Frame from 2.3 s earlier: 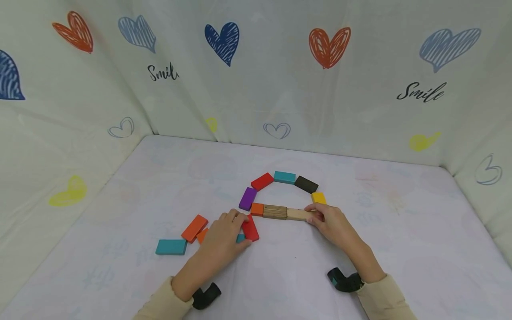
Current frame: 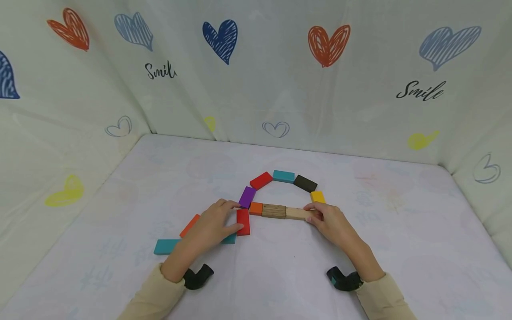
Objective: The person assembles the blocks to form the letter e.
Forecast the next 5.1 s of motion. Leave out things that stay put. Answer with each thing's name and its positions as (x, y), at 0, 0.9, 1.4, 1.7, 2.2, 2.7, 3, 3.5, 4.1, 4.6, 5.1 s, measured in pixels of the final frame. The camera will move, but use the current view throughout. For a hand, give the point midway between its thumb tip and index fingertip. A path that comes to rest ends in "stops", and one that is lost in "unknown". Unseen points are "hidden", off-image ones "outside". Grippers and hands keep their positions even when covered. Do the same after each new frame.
orange rectangular block: (190, 226) (190, 226) (190, 226) (193, 228) (195, 224) (218, 233) (237, 242) (247, 252) (250, 253) (254, 251) (255, 251)
left hand: (237, 220) (183, 235) (186, 236) (184, 237) (187, 233) (213, 240) (229, 248) (240, 256) (242, 252) (246, 250) (248, 249)

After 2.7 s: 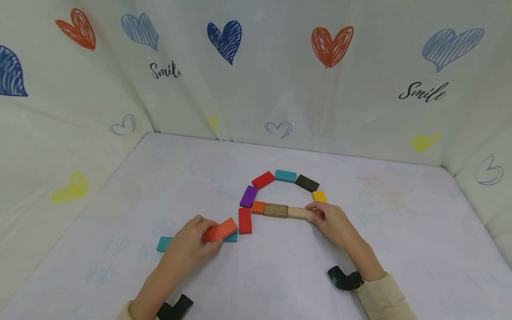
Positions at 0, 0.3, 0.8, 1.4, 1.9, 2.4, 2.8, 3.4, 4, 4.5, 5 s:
orange rectangular block: (221, 231) (239, 240) (249, 250) (252, 251) (256, 249) stops
left hand: (215, 238) (231, 246) (242, 254) (244, 250) (248, 248) (250, 247) (250, 246) (250, 246) (251, 246) (251, 246) (233, 235)

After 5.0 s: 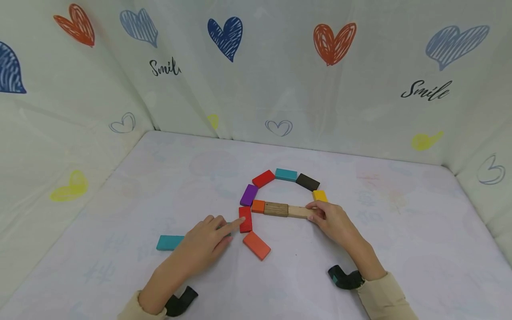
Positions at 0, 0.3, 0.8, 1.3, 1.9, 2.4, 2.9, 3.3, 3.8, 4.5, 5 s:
teal rectangular block: (170, 243) (170, 243) (170, 243) (170, 243) (173, 243) (173, 243) (184, 243) (223, 248) (267, 263) (286, 267) (286, 271)
left hand: (234, 234) (216, 231) (184, 238) (164, 245) (166, 248) (166, 246) (180, 245) (222, 250) (264, 267) (283, 272) (276, 267)

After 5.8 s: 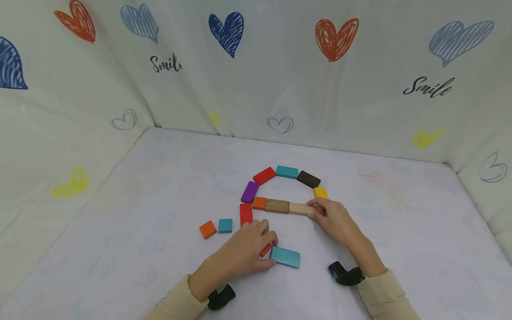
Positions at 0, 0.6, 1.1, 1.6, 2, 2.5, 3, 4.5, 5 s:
small orange square block: (208, 229) (208, 229) (208, 229) (208, 229) (208, 229) (208, 229) (206, 229) (227, 218) (254, 232)
left hand: (274, 259) (273, 259) (272, 258) (268, 250) (247, 235) (213, 226) (203, 234) (223, 223) (249, 237)

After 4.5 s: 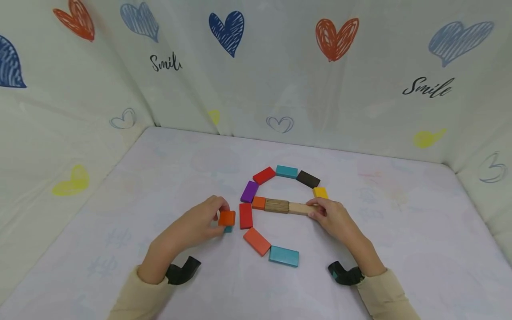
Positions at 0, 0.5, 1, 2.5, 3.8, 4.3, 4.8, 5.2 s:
small orange square block: (227, 218) (254, 231) (271, 243) (310, 261) stops
left hand: (223, 223) (249, 236) (267, 248) (306, 266) (303, 266) (304, 267) (302, 261) (284, 237)
right hand: (307, 212) (307, 212) (307, 212) (308, 211) (308, 212) (307, 209) (326, 207) (332, 211)

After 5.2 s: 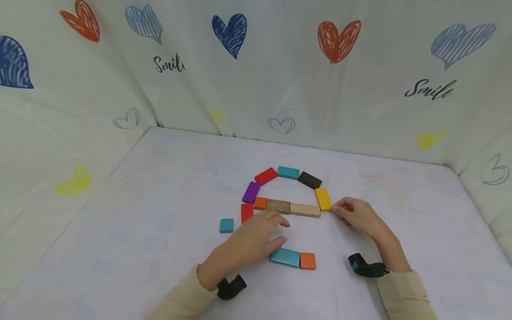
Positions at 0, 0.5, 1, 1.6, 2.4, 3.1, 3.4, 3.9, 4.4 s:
small teal square block: (226, 226) (226, 226) (226, 225) (226, 225) (240, 226) (299, 245) (313, 249) (327, 259) (326, 262)
left hand: (285, 237) (230, 222) (220, 228) (219, 228) (233, 230) (292, 249) (307, 255) (322, 263) (321, 268)

